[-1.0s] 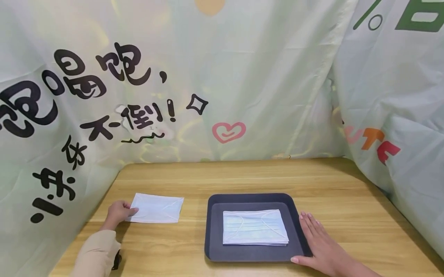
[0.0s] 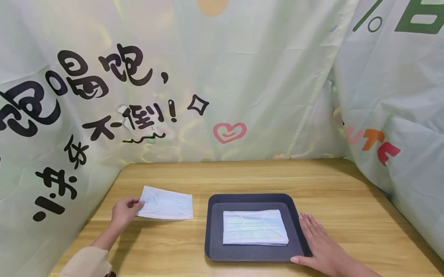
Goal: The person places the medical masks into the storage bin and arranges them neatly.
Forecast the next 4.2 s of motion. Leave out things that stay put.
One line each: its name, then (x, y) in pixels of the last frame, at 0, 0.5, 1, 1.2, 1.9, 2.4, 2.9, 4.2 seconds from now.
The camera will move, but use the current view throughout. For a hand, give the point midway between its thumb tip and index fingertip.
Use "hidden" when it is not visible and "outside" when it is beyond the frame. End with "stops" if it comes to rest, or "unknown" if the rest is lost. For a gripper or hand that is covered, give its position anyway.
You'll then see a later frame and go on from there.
light blue medical mask: (166, 204) (173, 197) (187, 198) (202, 202) (243, 210) (254, 215) (254, 220) (254, 225)
left hand: (144, 203) (149, 196) (165, 201) (179, 206) (221, 212) (232, 218) (233, 223) (225, 221)

